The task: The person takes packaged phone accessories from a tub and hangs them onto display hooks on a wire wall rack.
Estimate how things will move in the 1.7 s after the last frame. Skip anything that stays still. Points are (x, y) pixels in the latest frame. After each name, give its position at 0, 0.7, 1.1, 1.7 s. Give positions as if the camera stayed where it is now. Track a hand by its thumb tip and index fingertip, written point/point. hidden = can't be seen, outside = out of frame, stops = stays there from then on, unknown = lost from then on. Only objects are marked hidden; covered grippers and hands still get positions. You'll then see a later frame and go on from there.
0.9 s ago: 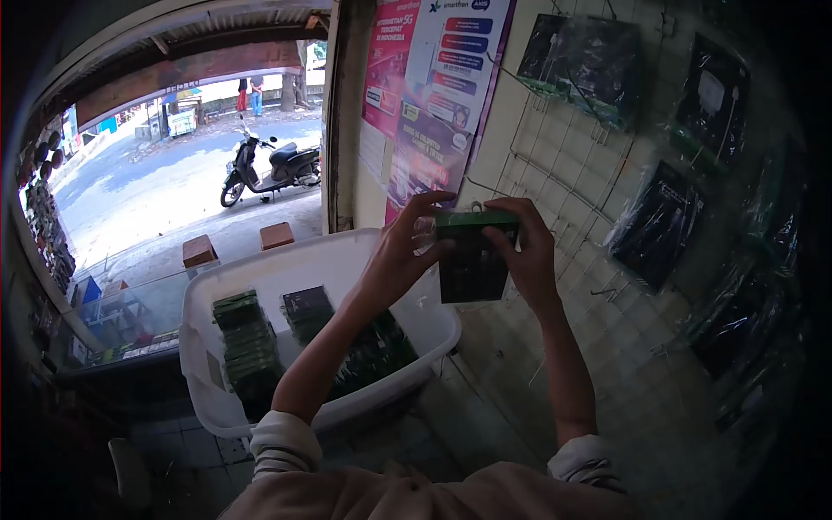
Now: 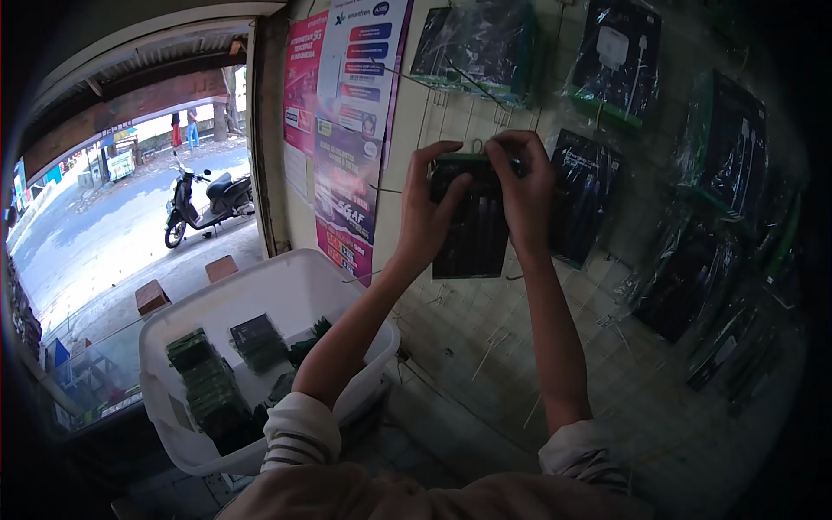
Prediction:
black and green packaged phone accessories: (471, 218) (443, 123) (447, 128) (478, 151)
left hand: (466, 181)/(451, 149) (434, 71)/(433, 56) (438, 75)/(435, 60) (476, 115)/(474, 94)
right hand: (493, 142)/(496, 141) (453, 51)/(458, 51) (455, 58)/(458, 55) (493, 106)/(492, 94)

